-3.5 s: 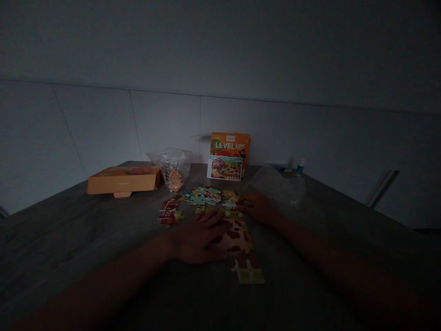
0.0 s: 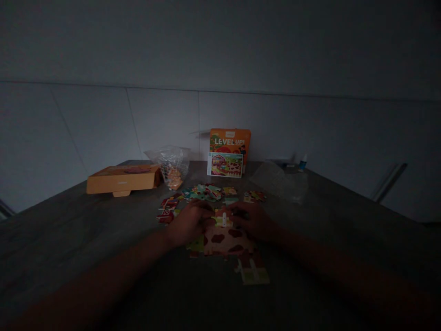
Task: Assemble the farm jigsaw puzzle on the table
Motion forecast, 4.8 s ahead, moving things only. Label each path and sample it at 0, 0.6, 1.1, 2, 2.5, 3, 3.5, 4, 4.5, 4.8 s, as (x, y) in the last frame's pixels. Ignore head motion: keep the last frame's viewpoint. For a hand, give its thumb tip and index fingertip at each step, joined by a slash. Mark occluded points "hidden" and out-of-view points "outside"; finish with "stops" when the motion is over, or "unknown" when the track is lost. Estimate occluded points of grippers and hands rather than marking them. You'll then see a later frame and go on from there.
white fence puzzle piece: (224, 218) (217, 211) (219, 212) (247, 199) (248, 199) (223, 213) (221, 216) stops
left hand: (213, 220)/(212, 229) (204, 210)/(204, 219) (206, 217)/(203, 211) (203, 214)/(205, 211) (208, 220)/(216, 219) (216, 217)/(222, 197) (211, 216)/(210, 224) (207, 216)/(216, 207) (206, 216)/(220, 212) (206, 217)/(220, 213)
right hand: (230, 218)/(224, 212) (229, 221)/(224, 213) (231, 222)/(227, 221) (248, 205)/(251, 205) (248, 206)/(251, 204) (232, 216)/(222, 197) (228, 211)/(224, 213) (227, 210)/(223, 209) (227, 214)/(224, 209) (229, 215)/(224, 208)

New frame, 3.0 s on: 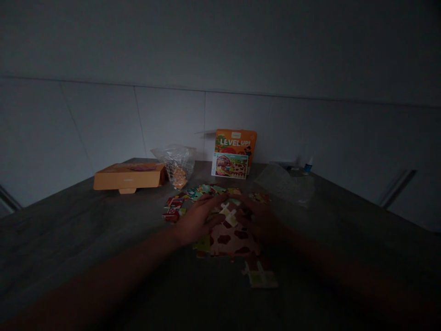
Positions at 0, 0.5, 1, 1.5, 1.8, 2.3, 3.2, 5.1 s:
white fence puzzle piece: (229, 213) (227, 216) (226, 216) (226, 216) (226, 217) (226, 218) (229, 230) (233, 276)
left hand: (222, 216)/(229, 197) (217, 215)/(216, 224) (213, 216)/(222, 207) (212, 216)/(226, 212) (212, 216)/(226, 213) (211, 218)/(227, 213) (217, 232)/(223, 228) (218, 287)/(238, 250)
right hand: (239, 216)/(229, 197) (234, 212)/(230, 213) (233, 211)/(229, 209) (233, 214)/(229, 209) (235, 215)/(229, 208) (235, 216)/(230, 210) (237, 228)/(237, 224) unknown

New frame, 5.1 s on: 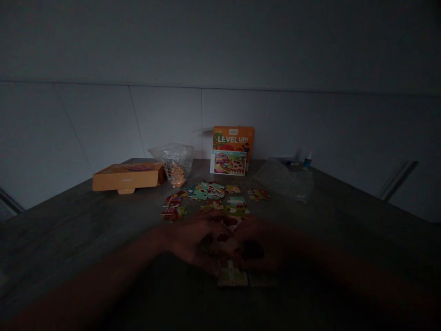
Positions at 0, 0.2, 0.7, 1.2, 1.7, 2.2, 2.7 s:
left hand: (216, 283)/(236, 247) (218, 294)/(241, 243) (219, 291)/(241, 243) (219, 292)/(242, 244) (219, 291)/(243, 242) (220, 293)/(243, 243) (221, 295)/(241, 249)

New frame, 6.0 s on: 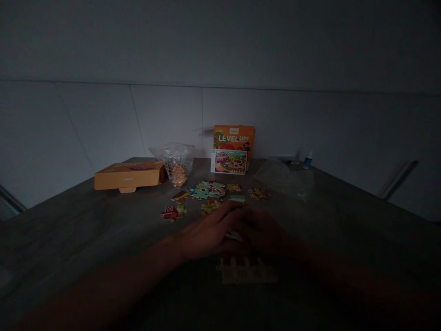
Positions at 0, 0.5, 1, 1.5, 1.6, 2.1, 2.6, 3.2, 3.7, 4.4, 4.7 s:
red barn puzzle piece with blue figure: (232, 234) (225, 220) (229, 220) stops
left hand: (240, 244)/(249, 210) (228, 225)/(238, 208) (225, 228)/(241, 207) (216, 224)/(225, 219) (216, 227)/(227, 219) (217, 231)/(223, 224) stops
right hand: (231, 221)/(232, 231) (233, 227)/(232, 233) (236, 226)/(235, 230) (237, 224)/(239, 229) (237, 224)/(239, 228) (237, 224)/(237, 229) (236, 225)/(236, 230) (237, 226)/(238, 232) (235, 226)/(237, 231) (234, 225)/(244, 234) (234, 226)/(241, 234)

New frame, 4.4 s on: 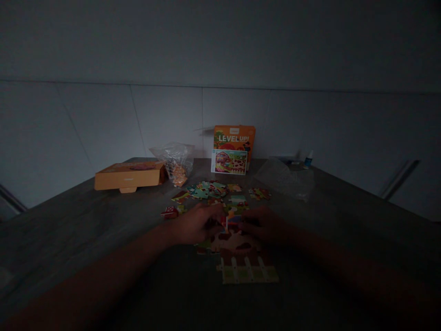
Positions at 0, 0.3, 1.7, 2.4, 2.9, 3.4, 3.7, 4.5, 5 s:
red barn puzzle piece with blue figure: (230, 222) (230, 222) (211, 258) (208, 258) (230, 225) (257, 194) stops
brown and yellow-green puzzle piece: (181, 196) (181, 196) (181, 196) (181, 196) (181, 196) (181, 196) (181, 196) (207, 193) (229, 219)
left hand: (220, 229)/(224, 226) (219, 229)/(224, 226) (213, 265)/(220, 249) (211, 272)/(223, 246) (227, 227)/(228, 216) (184, 192)/(175, 193) (188, 196)/(174, 202) (209, 198)/(209, 196) (221, 215)/(230, 214)
right hand: (235, 225)/(245, 234) (235, 225)/(242, 234) (239, 230)/(245, 239) (239, 231)/(244, 240) (237, 221)/(238, 229) (258, 191)/(261, 198) (256, 195)/(259, 197) (248, 200)/(247, 200) (238, 219)/(239, 224)

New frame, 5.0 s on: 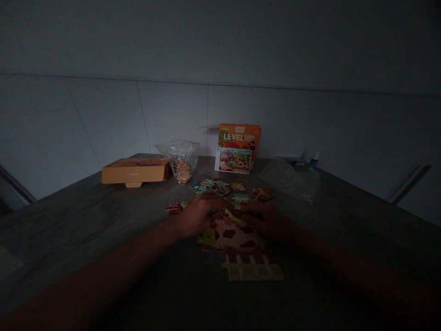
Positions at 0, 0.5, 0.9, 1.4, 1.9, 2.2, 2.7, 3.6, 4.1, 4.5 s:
brown and yellow-green puzzle piece: (234, 216) (234, 215) (236, 216) (240, 208) (239, 212) (238, 219) (238, 220) (214, 249) (213, 250) (206, 259)
left hand: (225, 212)/(235, 212) (222, 213)/(233, 212) (223, 214)/(233, 215) (229, 219)/(233, 221) (229, 223)/(237, 222) (227, 224)/(239, 217) (226, 223)/(230, 225) (228, 235)/(237, 241) (224, 233)/(233, 238) (221, 252)/(221, 242)
right hand: (243, 217)/(243, 222) (241, 226)/(232, 216) (242, 228)/(235, 221) (247, 209)/(246, 209) (241, 221)/(240, 217) (239, 232)/(233, 221) (240, 230)/(233, 223) (242, 226)/(234, 222) stops

